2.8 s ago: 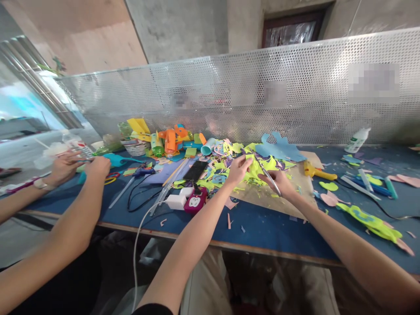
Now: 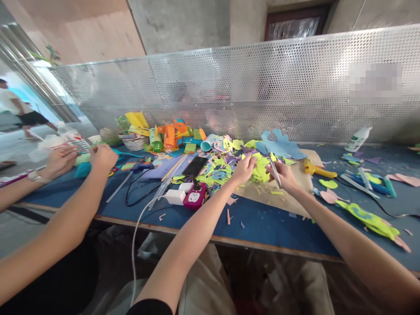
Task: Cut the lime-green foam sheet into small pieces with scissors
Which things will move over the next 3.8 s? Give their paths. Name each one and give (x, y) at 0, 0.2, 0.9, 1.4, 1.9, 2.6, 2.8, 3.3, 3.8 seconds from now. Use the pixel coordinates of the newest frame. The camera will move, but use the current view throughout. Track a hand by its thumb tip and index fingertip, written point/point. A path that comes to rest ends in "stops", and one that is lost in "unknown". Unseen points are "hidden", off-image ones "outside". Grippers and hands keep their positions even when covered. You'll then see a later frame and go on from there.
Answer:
right hand: (266, 168)/(268, 171) (262, 174)/(266, 178) (268, 175)/(270, 184) (268, 175)/(271, 183) (268, 177)/(270, 182) (268, 177)/(271, 183) (268, 178)/(269, 183) (266, 178)/(268, 182) (262, 174)/(274, 181)

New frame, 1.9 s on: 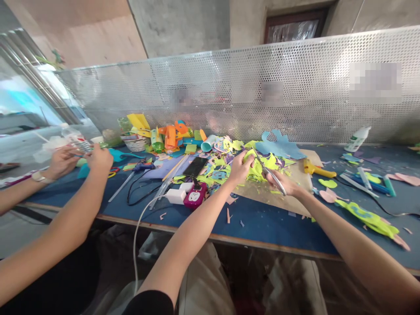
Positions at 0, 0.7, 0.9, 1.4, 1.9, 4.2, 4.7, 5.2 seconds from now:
silver scissors: (270, 172) (271, 172) (271, 172) (270, 171) (271, 173) hidden (274, 165) hidden

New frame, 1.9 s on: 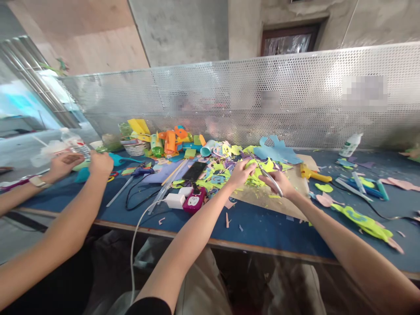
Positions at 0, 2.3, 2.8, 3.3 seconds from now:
left hand: (258, 163)/(253, 173) (255, 163)/(250, 172) (257, 164)/(251, 173) (252, 161)/(250, 162)

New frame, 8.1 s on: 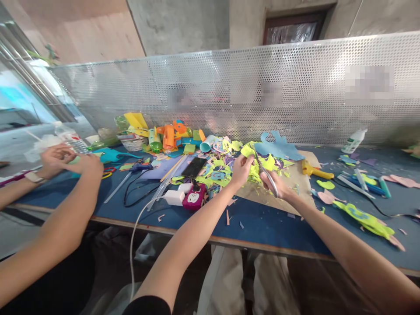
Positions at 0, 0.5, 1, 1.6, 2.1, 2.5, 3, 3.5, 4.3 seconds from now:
right hand: (260, 174)/(265, 183) (266, 177)/(270, 181) (263, 175)/(275, 178) (268, 175)/(274, 181) (268, 175)/(273, 181) (267, 173)/(274, 184) (270, 175)/(275, 183) (268, 178)/(275, 181) (266, 178)/(278, 178)

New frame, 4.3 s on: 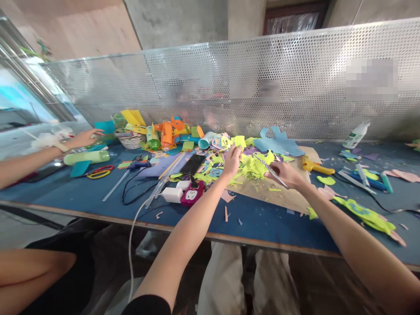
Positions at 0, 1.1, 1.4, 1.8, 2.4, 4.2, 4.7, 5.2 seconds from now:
silver scissors: (271, 171) (270, 169) (271, 168) (270, 169) (270, 169) hidden (286, 154) (281, 155)
lime-green foam piece: hidden (246, 143) (246, 143) (252, 146) (255, 150) (244, 142) (249, 145) (261, 160)

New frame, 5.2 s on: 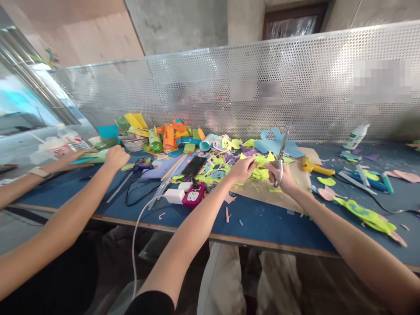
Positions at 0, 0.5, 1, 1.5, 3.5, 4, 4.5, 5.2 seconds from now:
silver scissors: (281, 157) (281, 157) (287, 157) (275, 161) (273, 171) (274, 171) (275, 158) (275, 154)
left hand: (259, 163)/(253, 169) (265, 166)/(260, 170) (257, 162)/(256, 157) (256, 154)/(256, 157) (261, 159)/(256, 169) (260, 160)/(258, 169) (263, 165)/(257, 165) (264, 163)/(257, 171)
right hand: (268, 163)/(271, 173) (267, 163)/(272, 170) (271, 159)/(276, 168) (263, 164)/(262, 169) (265, 174)/(273, 176) (265, 173)/(276, 181) (269, 162)/(271, 165) (268, 163)/(271, 163)

